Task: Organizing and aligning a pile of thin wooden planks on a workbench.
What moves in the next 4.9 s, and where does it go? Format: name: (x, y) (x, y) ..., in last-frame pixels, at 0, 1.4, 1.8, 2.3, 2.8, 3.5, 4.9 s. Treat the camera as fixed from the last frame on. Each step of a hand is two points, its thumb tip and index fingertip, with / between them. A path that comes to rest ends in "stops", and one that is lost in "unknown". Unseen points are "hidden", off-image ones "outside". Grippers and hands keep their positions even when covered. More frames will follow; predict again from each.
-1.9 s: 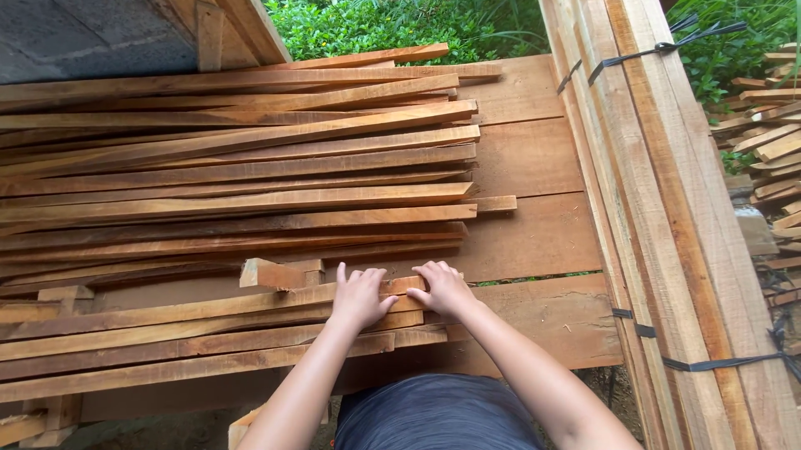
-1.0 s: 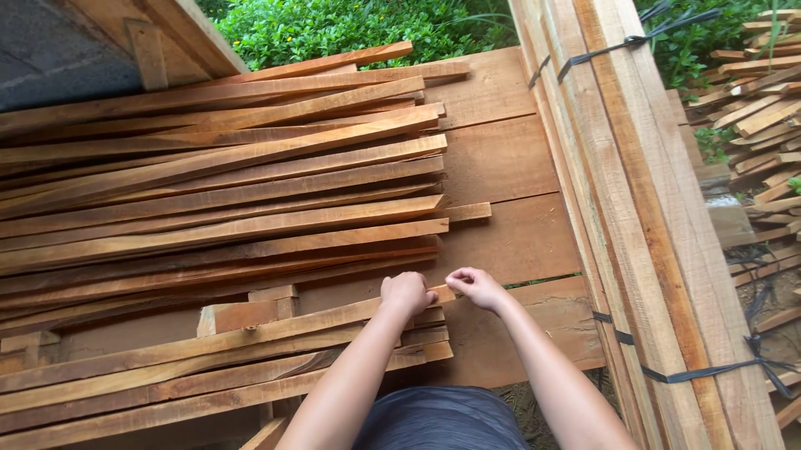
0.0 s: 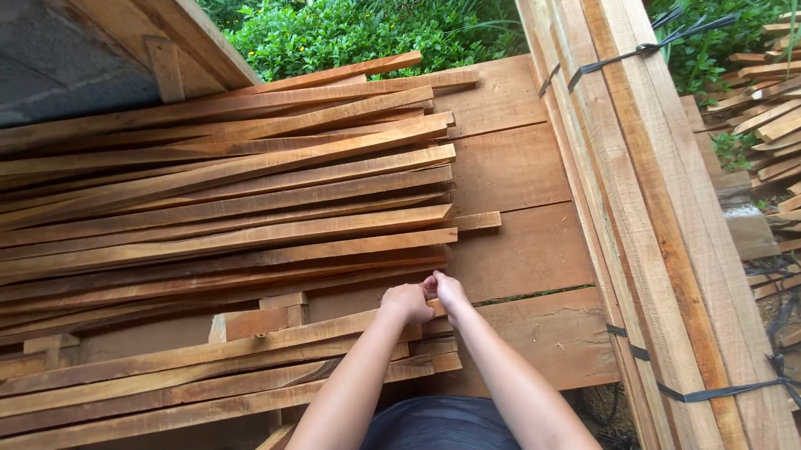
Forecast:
bundle of thin wooden planks: (238, 373) (212, 389) (207, 392) (206, 392) (205, 393) (197, 398) (208, 391)
left hand: (425, 314)/(428, 307) (392, 355)/(357, 303) (380, 395)/(353, 336) (376, 391)/(362, 340) (376, 391)/(360, 337) (369, 403)/(335, 332) (368, 402)/(346, 331)
right hand: (436, 271)/(425, 285) (421, 326)/(420, 327) (414, 331)/(415, 328) (407, 329)/(413, 326) (401, 341)/(423, 320) (398, 389)/(392, 329) (454, 380)/(446, 319)

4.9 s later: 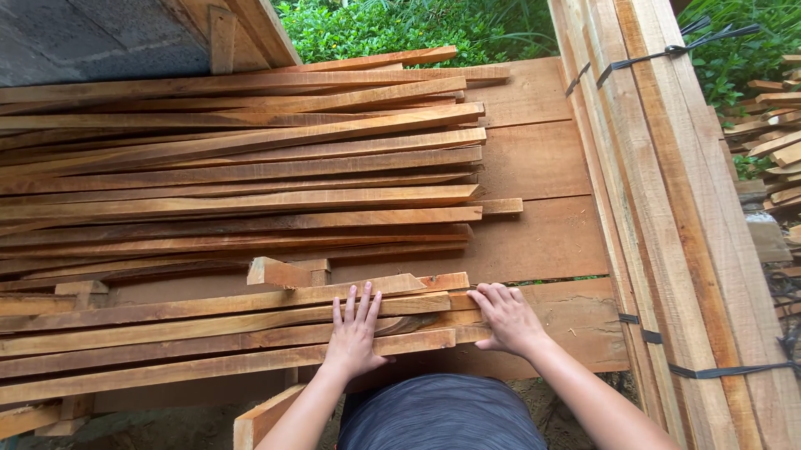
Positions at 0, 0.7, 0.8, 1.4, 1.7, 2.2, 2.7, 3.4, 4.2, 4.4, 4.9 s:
bundle of thin wooden planks: (244, 333) (253, 330) (253, 328) (257, 323) (255, 322) stops
right hand: (479, 348)/(474, 289) (494, 249)/(488, 258) (486, 249)/(477, 259) (456, 249)/(444, 268) (465, 248)/(449, 262) (503, 256)/(485, 269) (475, 255)/(458, 274) (513, 273)/(497, 284) (482, 275)/(463, 288) (481, 274)/(470, 290) (481, 285)/(473, 289)

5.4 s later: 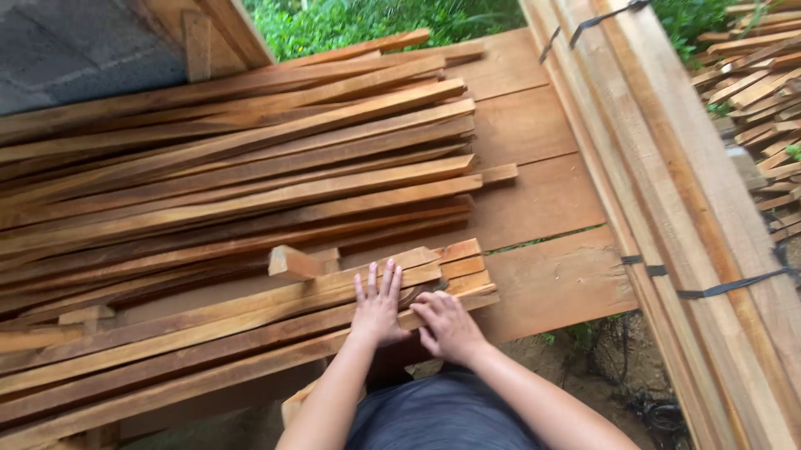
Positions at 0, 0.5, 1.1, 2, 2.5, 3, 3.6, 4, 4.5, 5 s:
bundle of thin wooden planks: (250, 335) (236, 341) (210, 348) (176, 356) (153, 365) (159, 358) (157, 360) (154, 360) (153, 364) (158, 357)
left hand: (407, 336)/(396, 267) (408, 338)/(399, 270) (323, 349)/(313, 307) (224, 374)/(222, 336) (214, 379)/(205, 337) (160, 402)/(155, 350) (164, 396)/(154, 344) (194, 393)/(187, 336) (199, 394)/(197, 339) (198, 385)/(187, 332)
right hand: (422, 331)/(413, 305) (418, 330)/(406, 289) (423, 339)/(409, 290) (379, 343)/(405, 294) (232, 390)/(214, 337) (238, 387)/(221, 332) (230, 381)/(216, 325) (183, 334)/(206, 295) (167, 327)/(220, 322) (193, 328)/(220, 299)

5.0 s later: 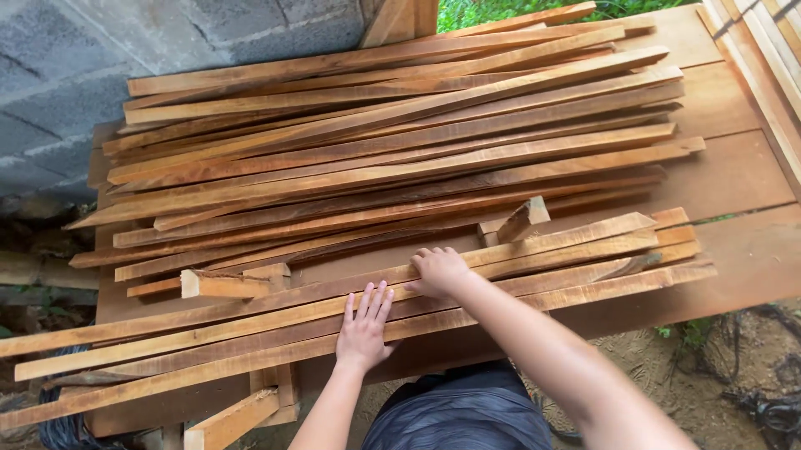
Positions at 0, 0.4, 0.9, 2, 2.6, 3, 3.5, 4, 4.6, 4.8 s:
bundle of thin wooden planks: (360, 311) (385, 310) (431, 302) (458, 293) (494, 294) (495, 284) (502, 276) (502, 278) (489, 290) (516, 281)
left hand: (394, 342)/(389, 287) (453, 333)/(425, 282) (506, 310)/(470, 270) (573, 285)/(523, 263) (602, 265)/(563, 225) (620, 236)/(589, 215) (642, 243)/(602, 226) (646, 244)/(605, 229) (652, 251)/(607, 230) (653, 260)/(614, 221)
right hand: (400, 283)/(414, 256) (516, 272)/(519, 254) (599, 256)/(610, 220) (610, 246)/(611, 218) (637, 238)/(632, 217) (687, 215)/(678, 196) (665, 177)/(638, 203) (634, 206)/(634, 219) (623, 213)/(618, 227) (651, 199)/(642, 212)

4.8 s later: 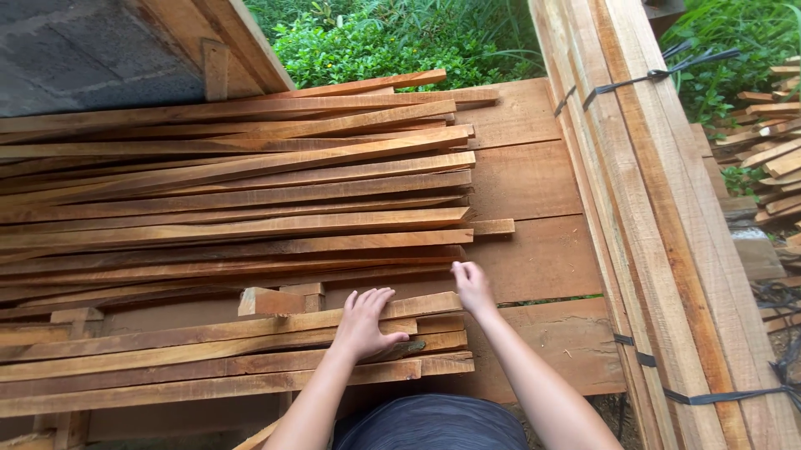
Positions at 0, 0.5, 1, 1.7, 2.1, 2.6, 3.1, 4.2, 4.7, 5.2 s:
left hand: (405, 338)/(388, 291) (389, 350)/(354, 303) (386, 347)/(344, 307) (385, 345)/(349, 304) (392, 340)/(360, 298) (392, 339)/(360, 297) (392, 338)/(361, 296) (358, 318)/(358, 301) (358, 331)/(338, 304) (363, 335)/(336, 303)
right hand: (452, 267)/(447, 278) (403, 340)/(406, 315) (403, 333)/(407, 310) (468, 321)/(474, 302) (468, 263)/(448, 274) (456, 272)/(441, 285) (455, 276)/(438, 283) (366, 385)/(365, 342) (388, 382)/(382, 340) (461, 371)/(455, 327)

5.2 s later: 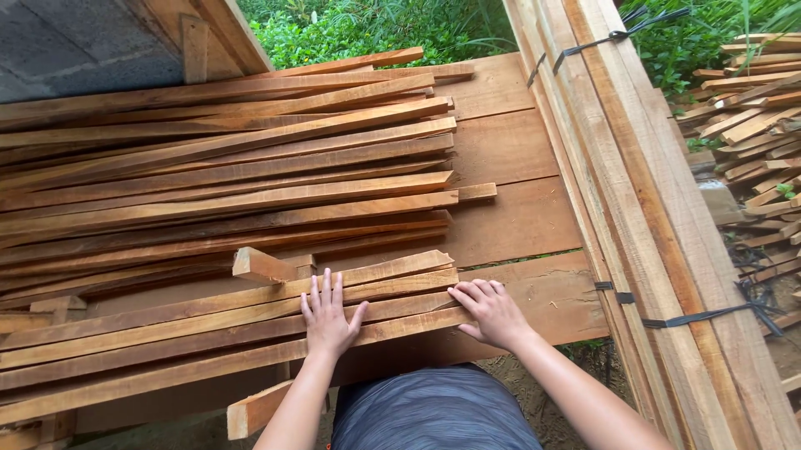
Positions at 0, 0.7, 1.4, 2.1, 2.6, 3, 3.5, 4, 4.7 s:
left hand: (364, 302)/(337, 272) (375, 351)/(349, 294) (352, 348)/(345, 326) (350, 345)/(323, 294) (336, 348)/(325, 288) (364, 342)/(338, 279) (369, 336)/(337, 275) (370, 338)/(337, 276) (362, 342)/(341, 273)
right hand: (460, 328)/(453, 287) (452, 329)/(455, 287) (452, 326)/(455, 302) (450, 334)/(450, 281) (457, 323)/(452, 262) (474, 231)/(475, 230) (457, 232)/(447, 254) (452, 237)/(434, 250) (498, 249)/(467, 262)

